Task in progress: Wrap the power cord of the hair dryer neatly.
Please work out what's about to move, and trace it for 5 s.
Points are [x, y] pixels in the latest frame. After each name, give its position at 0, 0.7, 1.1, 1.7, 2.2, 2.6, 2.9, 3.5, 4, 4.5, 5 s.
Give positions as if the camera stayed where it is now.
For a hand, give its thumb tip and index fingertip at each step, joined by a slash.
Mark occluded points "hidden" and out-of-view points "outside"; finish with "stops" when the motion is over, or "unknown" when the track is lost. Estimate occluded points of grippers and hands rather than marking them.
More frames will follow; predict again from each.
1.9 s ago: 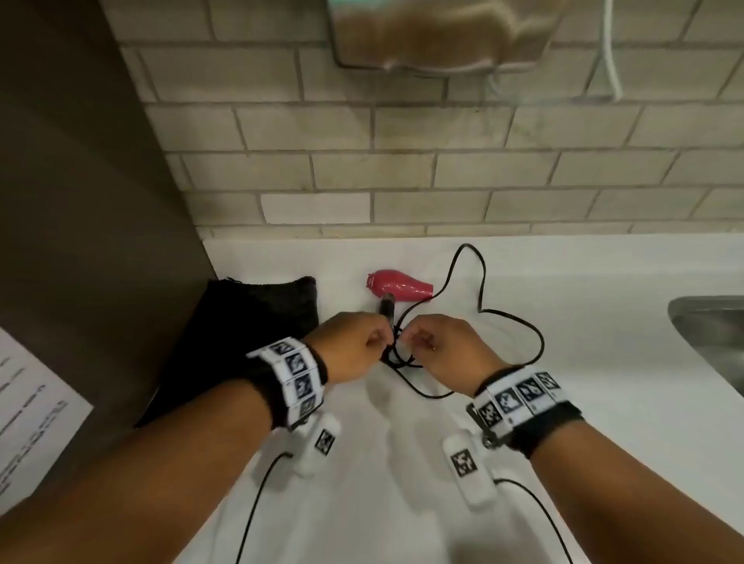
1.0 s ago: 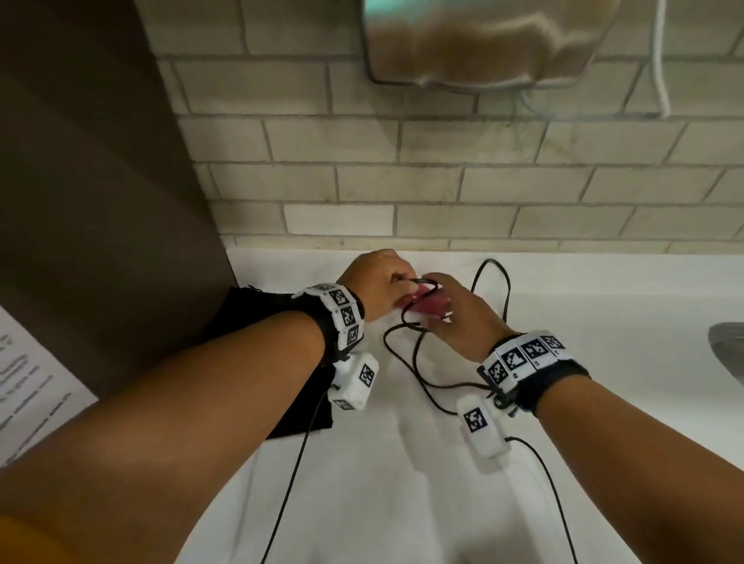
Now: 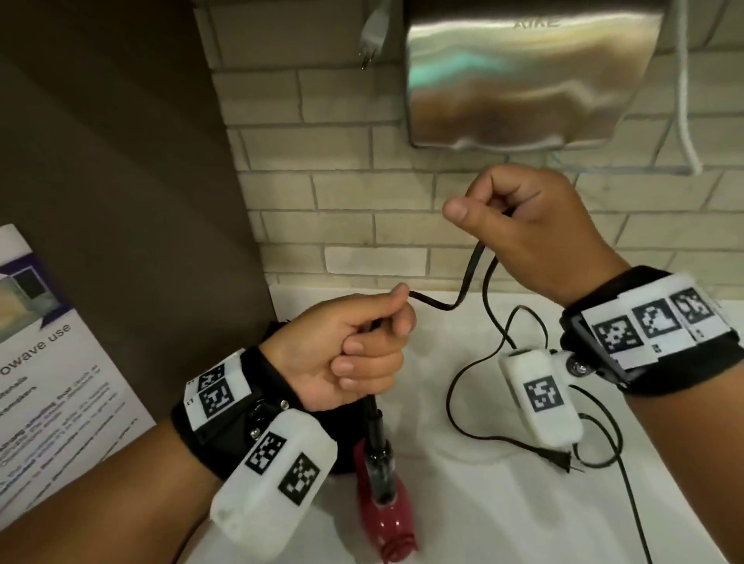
pink hair dryer with black cord: [385, 502] [356, 424] [392, 477] [330, 453] [355, 453] [369, 522] [350, 450] [372, 520] [365, 453] [315, 406] [421, 510]
left hand: [403, 286]/[405, 327] [318, 201]/[377, 198] [375, 238]/[415, 329] [270, 176]/[348, 180] [373, 251]/[397, 332] [362, 234]/[330, 299] [301, 203]/[353, 238] [381, 250]/[381, 335] [313, 206]/[336, 260] [414, 282]/[415, 368] [373, 217]/[342, 278]
right hand: [446, 202]/[472, 228] [398, 385]/[420, 387] [380, 254]/[400, 250] [412, 393]/[405, 389] [382, 248]/[384, 252] [407, 282]/[399, 296] [401, 386]/[383, 387] [403, 248]/[408, 252] [406, 381]/[383, 365] [419, 270]/[417, 288] [428, 290]/[420, 310]

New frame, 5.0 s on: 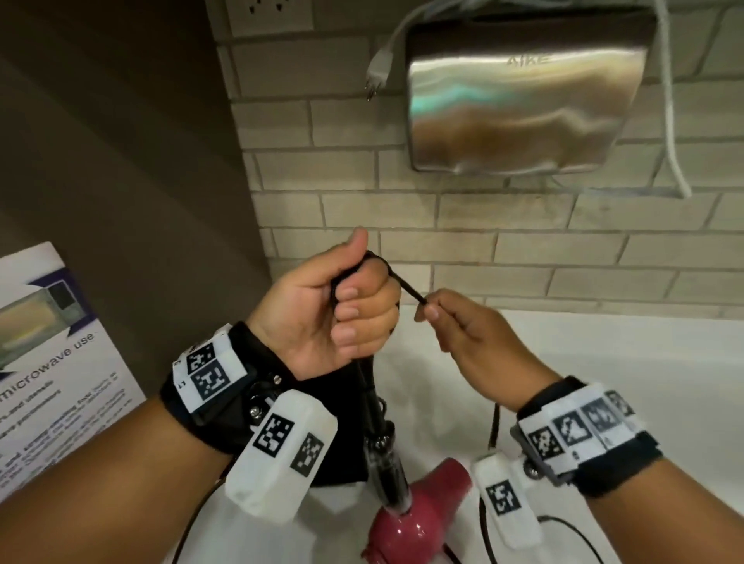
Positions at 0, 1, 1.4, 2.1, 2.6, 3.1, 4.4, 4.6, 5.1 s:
pink hair dryer with black cord: [415, 519] [335, 511] [367, 480] [319, 390] [389, 515] [361, 450] [384, 490] [400, 492] [378, 475]
left hand: [373, 238]/[343, 294] [444, 356]/[402, 386] [348, 261]/[316, 309] [359, 247]/[391, 245] [374, 254]/[356, 331] [322, 237]/[329, 299] [395, 249]/[451, 384] [439, 360]/[436, 345] [406, 355]/[430, 325]
right hand: [427, 306]/[420, 325] [428, 313]/[436, 306] [443, 318]/[437, 331] [388, 420]/[404, 419] [430, 273]/[433, 295] [415, 384]/[399, 392] [439, 353]/[420, 336] [451, 323]/[434, 309] [433, 316]/[427, 293]

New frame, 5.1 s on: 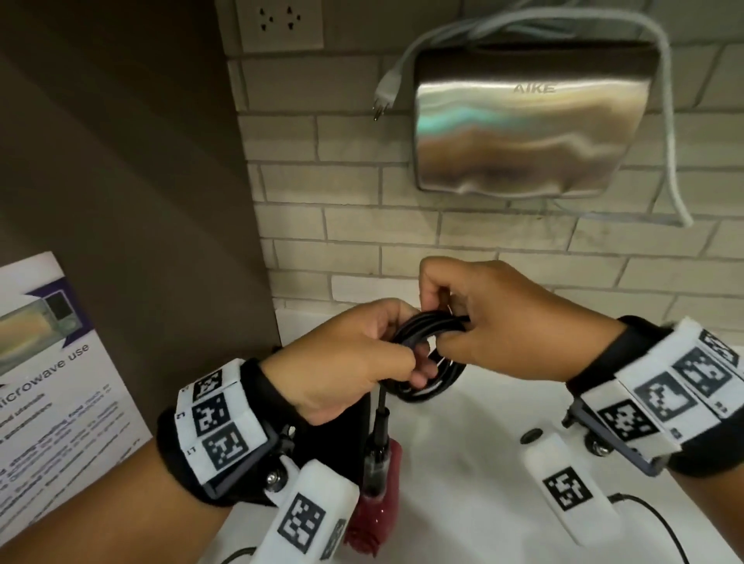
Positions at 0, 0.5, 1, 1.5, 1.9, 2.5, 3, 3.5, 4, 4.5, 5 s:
pink hair dryer with black cord: [375, 502] [385, 479] [347, 479] [363, 509] [363, 477] [377, 463] [352, 462] [385, 493] [393, 451] [417, 462] [432, 421]
left hand: [407, 378]/[432, 347] [405, 362]/[418, 346] [415, 344]/[414, 353] [407, 342]/[408, 346] [390, 351]/[388, 349] [390, 341]/[390, 340] [382, 326]/[383, 327] [393, 323]/[396, 322] [425, 318]/[413, 333] [439, 289]/[445, 306] [465, 304]/[463, 303]
right hand: [435, 338]/[430, 315] [447, 332]/[441, 316] [425, 350]/[440, 310] [425, 344]/[389, 303] [422, 341]/[405, 297] [429, 375]/[393, 308] [495, 296]/[495, 292] [429, 320]/[412, 307] [442, 318]/[428, 311] [448, 356]/[435, 343] [462, 352]/[442, 282]

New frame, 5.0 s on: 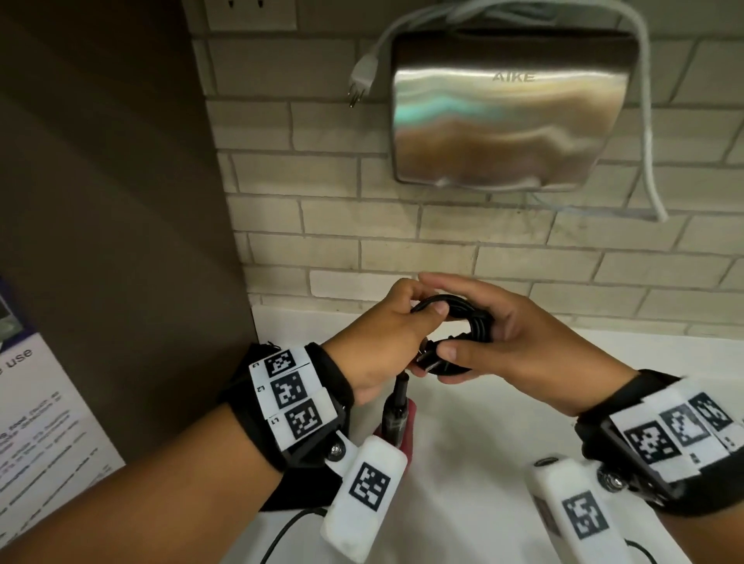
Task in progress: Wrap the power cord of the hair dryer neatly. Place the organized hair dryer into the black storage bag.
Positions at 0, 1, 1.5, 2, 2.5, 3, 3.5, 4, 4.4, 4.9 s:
pink hair dryer with black cord: [406, 428] [398, 469] [397, 473] [369, 463] stops
black drawstring storage bag: [296, 483] [296, 483] [296, 483] [287, 427] [297, 415] [237, 426] [205, 461] [240, 433] [233, 436] [242, 430]
left hand: [444, 300]/[442, 299] [339, 390]/[343, 396] [297, 396]/[299, 410] [297, 400]/[277, 395] [291, 388]/[287, 385] [269, 388]/[272, 392] [249, 364]/[260, 367] [318, 403]/[287, 372] [245, 380]/[258, 351] [234, 393]/[267, 325]
right hand: [440, 350]/[421, 278] [473, 416]/[492, 404] [502, 418]/[516, 430] [374, 424]/[370, 417] [350, 452]/[342, 454] [345, 360]/[344, 329] [333, 420]/[302, 381] [289, 356]/[286, 356] [304, 341]/[301, 334] [333, 421]/[308, 362]

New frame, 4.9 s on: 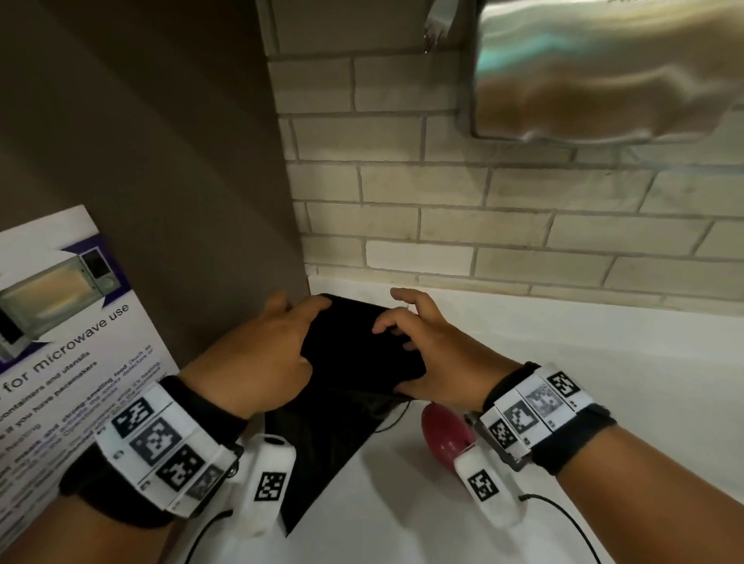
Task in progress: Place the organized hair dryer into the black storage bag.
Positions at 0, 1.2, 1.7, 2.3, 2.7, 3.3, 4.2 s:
pink hair dryer with black cord: [448, 434] [448, 451] [458, 424] [413, 425] [449, 410] hidden hidden
black drawstring storage bag: [337, 390] [378, 401] [381, 407] [387, 400] [378, 371] [412, 400] [456, 385]
left hand: [302, 357]/[332, 292] [348, 389]/[373, 310] [356, 386]/[375, 305] [377, 426]/[415, 322] [435, 455]/[437, 330] [404, 350]/[428, 274] [363, 349]/[349, 360]
right hand: [396, 390]/[372, 330] [543, 465]/[515, 435] [556, 433]/[524, 394] [523, 404]/[493, 373] [437, 378]/[422, 358] [410, 368]/[433, 398] [514, 279]/[514, 296]

